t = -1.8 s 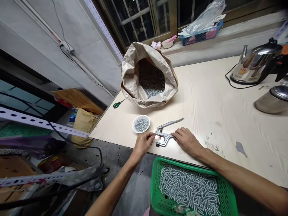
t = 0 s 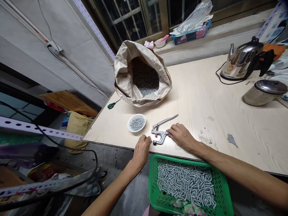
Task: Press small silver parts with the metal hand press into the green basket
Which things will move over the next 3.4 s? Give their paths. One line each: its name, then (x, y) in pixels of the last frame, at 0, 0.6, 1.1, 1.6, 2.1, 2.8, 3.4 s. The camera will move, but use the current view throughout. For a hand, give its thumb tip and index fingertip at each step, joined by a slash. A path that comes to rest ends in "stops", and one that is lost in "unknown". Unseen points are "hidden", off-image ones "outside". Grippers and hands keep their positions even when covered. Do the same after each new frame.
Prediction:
metal hand press: (162, 133) (162, 134) (162, 133) (162, 135) (164, 139) stops
small silver part: hidden (156, 138) (156, 138) (157, 141) (157, 145) stops
left hand: (149, 141)/(151, 143) (157, 137)/(156, 139) (157, 139)/(156, 142) (158, 142)/(156, 147) (158, 144)/(155, 148) (158, 145)/(154, 150) (159, 145)/(154, 151)
right hand: (169, 135)/(168, 133) (169, 134)/(171, 135) (171, 133)/(171, 136) (170, 135)/(170, 137) (169, 142)/(165, 124) (172, 143)/(167, 122) (173, 143)/(171, 128)

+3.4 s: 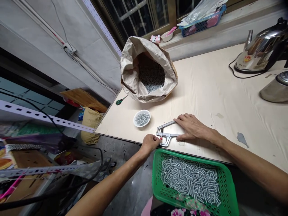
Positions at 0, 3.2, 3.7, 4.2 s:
metal hand press: (167, 135) hidden hidden (159, 138)

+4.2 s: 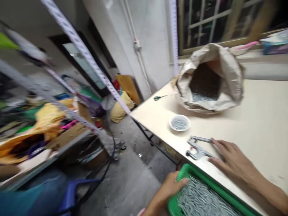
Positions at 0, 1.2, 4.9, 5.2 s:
metal hand press: (200, 149) (205, 149) (207, 144) (212, 148)
left hand: (193, 182)/(192, 181) (199, 152)/(193, 156) (234, 170)/(233, 159) (194, 129)/(196, 128)
right hand: (214, 158)/(212, 140) (213, 154)/(211, 152) (230, 150)/(225, 145) (220, 157)/(217, 149)

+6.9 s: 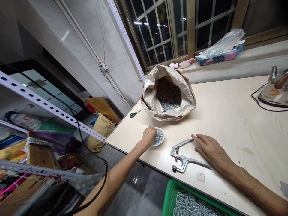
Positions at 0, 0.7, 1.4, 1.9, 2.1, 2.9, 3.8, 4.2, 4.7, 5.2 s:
metal hand press: (184, 158) (184, 158) (184, 156) (186, 157) (183, 156) (185, 158) (185, 158) (194, 158) (184, 160) (182, 152)
small silver part: hidden hidden (174, 156) (179, 161) (176, 160) (177, 163) hidden hidden hidden hidden
left hand: (155, 133)/(156, 135) (163, 153)/(166, 155) (175, 156)/(173, 158) (179, 160)/(177, 164) (178, 162)/(175, 165) (181, 165)/(172, 166) (183, 163)/(179, 157) (197, 162)/(193, 156) (178, 150)/(176, 149) (167, 158)/(166, 160)
right hand: (198, 146)/(192, 136) (192, 154)/(190, 152) (189, 160)/(192, 160) (189, 160)/(193, 162) (189, 159)/(193, 162) (191, 167)/(190, 157) (198, 167)/(196, 152) (198, 162)/(199, 158) (198, 164)/(194, 145) (194, 153)/(194, 156)

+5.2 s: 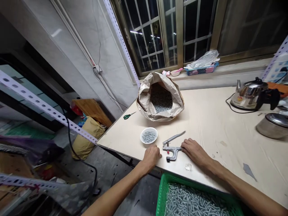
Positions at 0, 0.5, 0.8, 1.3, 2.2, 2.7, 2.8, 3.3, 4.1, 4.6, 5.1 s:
metal hand press: (173, 148) (176, 146) (176, 146) (176, 145) (176, 144) (176, 150) (176, 149) (176, 152) stops
small silver part: hidden hidden hidden (157, 133) (170, 150) (169, 155) (170, 154) (171, 159) (172, 160) (171, 161) (170, 157)
left hand: (160, 155)/(159, 157) (157, 139)/(157, 142) (152, 131)/(152, 133) (155, 134)/(155, 135) (173, 151)/(169, 152) (174, 157)/(168, 157) (174, 158)/(168, 157) (175, 162)/(169, 161) (177, 164)/(170, 163) (177, 163)/(170, 163) (173, 158)/(170, 161)
right hand: (183, 148)/(183, 151) (185, 146)/(186, 149) (185, 146)/(185, 149) (185, 145)/(185, 149) (187, 145)/(187, 150) (185, 148)/(186, 152) (185, 148)/(187, 153) (184, 150)/(187, 154) (183, 156)/(185, 158) (182, 157)/(185, 159) (183, 155)/(183, 156)

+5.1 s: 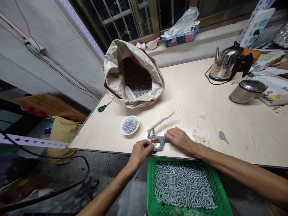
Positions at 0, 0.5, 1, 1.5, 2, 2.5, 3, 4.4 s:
small silver part: (153, 145) (154, 148) (155, 148) (156, 147) (156, 147) (152, 141) (151, 141) (158, 147)
left hand: (156, 145)/(153, 148) (157, 149)/(153, 151) (159, 149)/(155, 150) (162, 151)/(155, 151) (161, 149)/(155, 150) (154, 142)/(152, 145) (153, 143)/(152, 140) (163, 148)/(157, 151)
right hand: (166, 138)/(167, 139) (165, 141)/(167, 142) (169, 124)/(167, 124) (169, 124)/(170, 125) (166, 138)/(170, 137) (175, 138)/(173, 142) (173, 137)/(170, 138) (168, 141)/(169, 139)

